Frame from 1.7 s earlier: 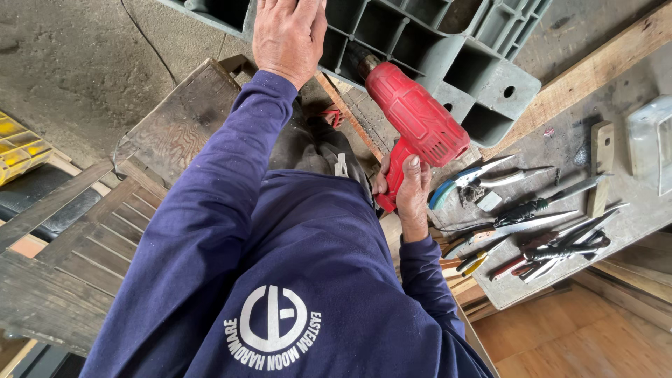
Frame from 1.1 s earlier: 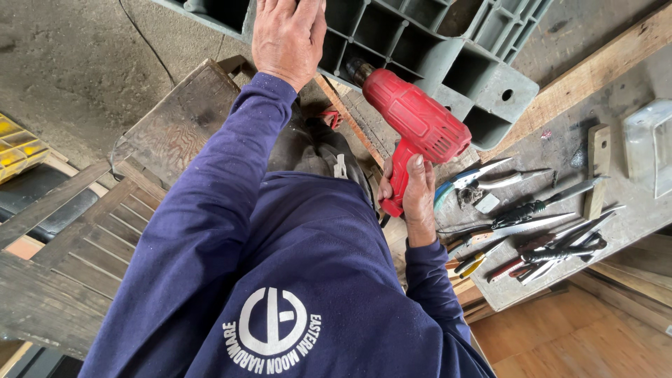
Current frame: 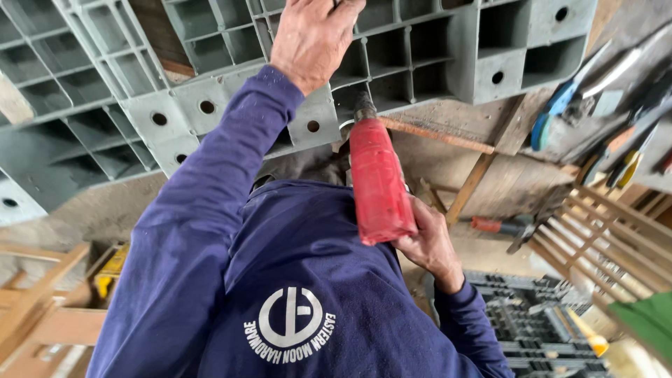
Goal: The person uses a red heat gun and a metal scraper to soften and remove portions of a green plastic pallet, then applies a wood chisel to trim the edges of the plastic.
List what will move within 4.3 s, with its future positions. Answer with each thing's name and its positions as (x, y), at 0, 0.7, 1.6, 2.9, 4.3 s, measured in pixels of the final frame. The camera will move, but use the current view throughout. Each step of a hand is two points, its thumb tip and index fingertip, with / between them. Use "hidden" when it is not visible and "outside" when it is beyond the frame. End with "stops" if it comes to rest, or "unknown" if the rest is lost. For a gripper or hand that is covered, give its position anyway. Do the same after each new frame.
red heat gun: (378, 178) (368, 164) stops
left hand: (348, 20)/outside (357, 21)/(362, 14) (362, 20)/(366, 14) (356, 61)/(370, 48) (357, 85)/(366, 77)
right hand: (390, 232)/(395, 194) (363, 208)/(377, 187) (354, 211)/(373, 188) (361, 212)/(379, 184) (361, 213)/(383, 181)

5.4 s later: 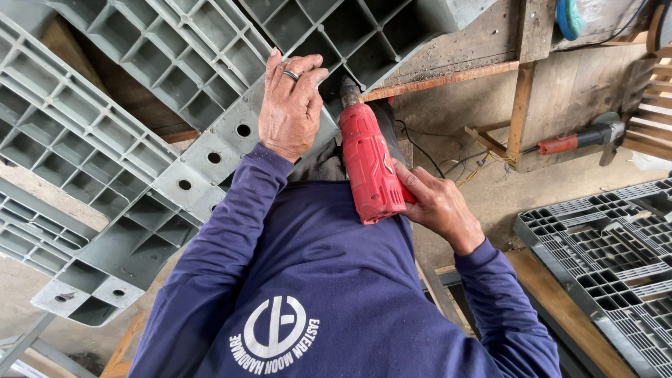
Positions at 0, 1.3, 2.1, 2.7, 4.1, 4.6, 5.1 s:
red heat gun: (369, 162) (367, 161) (367, 161) (370, 158) (463, 53) (462, 57) (463, 59)
left hand: (314, 87)/(324, 73) (310, 85)/(320, 73) (311, 85)/(320, 73) (308, 85)/(320, 73) (362, 110)/(359, 99) (369, 105)/(366, 92) (370, 99)/(366, 89)
right hand: (389, 208)/(393, 158) (390, 202)/(393, 156) (390, 202)/(393, 157) (398, 199)/(399, 156) (522, 81)/(503, 96) (523, 77)/(503, 91) (520, 87)/(491, 114)

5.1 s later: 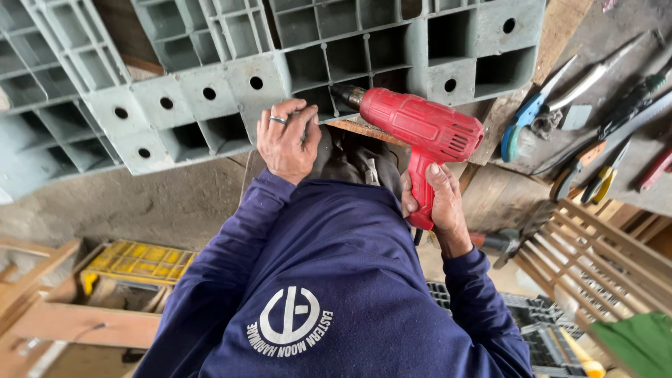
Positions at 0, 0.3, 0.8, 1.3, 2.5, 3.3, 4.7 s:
red heat gun: (418, 126) (374, 146) (429, 182) (492, 181) (493, 193) stops
long flat metal scraper bar: hidden hidden hidden hidden (633, 141) (633, 141) (563, 192)
left hand: (314, 118)/(314, 107) (338, 145)/(343, 134) (525, 227)/(516, 225) (564, 209)/(554, 209) (602, 203)/(601, 180) outside outside
right hand: (436, 164)/(410, 177) (402, 189)/(383, 188) (471, 224)/(510, 221) (568, 212)/(578, 220) (583, 188)/(603, 179) outside (647, 216)/(647, 211)

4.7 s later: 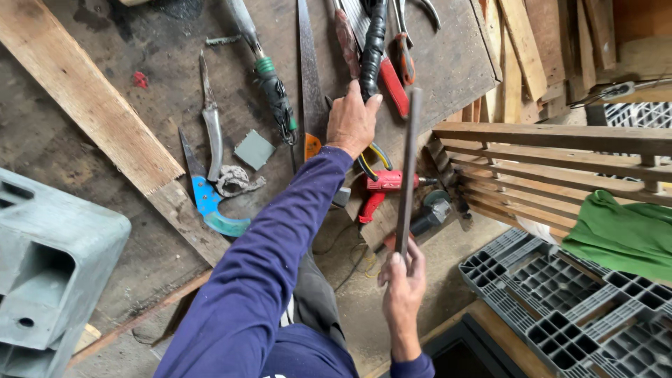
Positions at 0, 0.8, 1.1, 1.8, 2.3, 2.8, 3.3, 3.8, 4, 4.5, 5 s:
long flat metal scraper bar: (407, 178) (311, 228) (226, 339) (140, 365) (145, 363) outside outside outside outside outside outside
left hand: (381, 96)/(364, 94) outside outside outside outside/(181, 366) outside outside outside outside outside outside
right hand: (396, 257)/(404, 237) outside outside outside outside outside outside outside outside outside outside

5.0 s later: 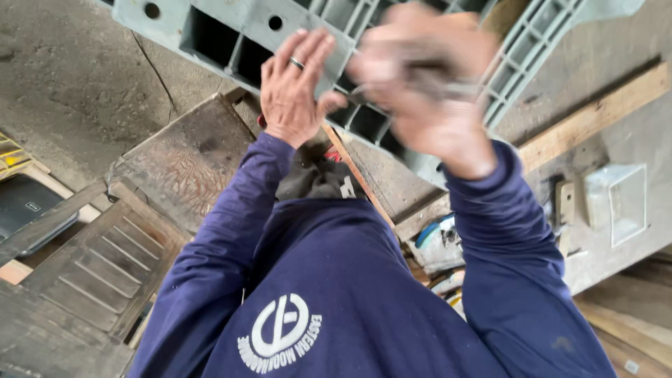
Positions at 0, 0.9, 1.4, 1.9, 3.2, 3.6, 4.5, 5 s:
long flat metal scraper bar: (420, 71) (460, 242) (490, 247) (506, 220) (482, 258) stops
green-handled chisel-tip iron: (585, 247) (585, 247) (585, 247) (585, 247) (565, 290) (607, 266) (591, 162) (587, 163)
left hand: (351, 95)/(329, 37) (502, 260)/(495, 269) (504, 271)/(486, 260) (513, 242)/(506, 232) (467, 232)/(465, 228) (407, 126)/(412, 116) (378, 95)/(379, 94) (374, 102)/(373, 102)
right hand: (378, 68)/(378, 53) outside/(535, 374) (470, 269)/(474, 260) (502, 255)/(507, 252) (458, 291)/(457, 268) (440, 274)/(452, 242) (438, 197)/(415, 215) (439, 195)/(420, 211)

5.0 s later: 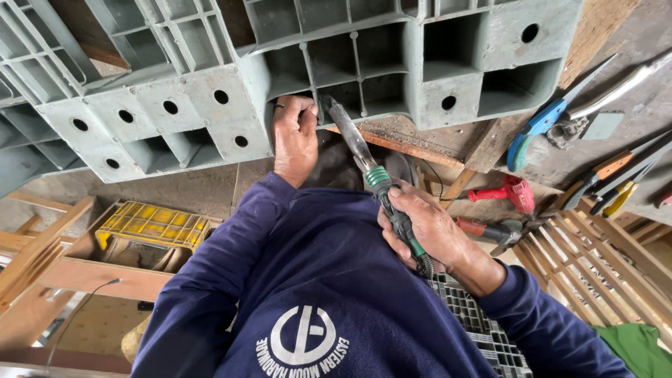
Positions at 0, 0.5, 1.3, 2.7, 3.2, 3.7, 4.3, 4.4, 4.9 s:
right hand: (395, 189)/(388, 210) (401, 183)/(392, 200) (394, 182)/(382, 197) (396, 181)/(389, 205) stops

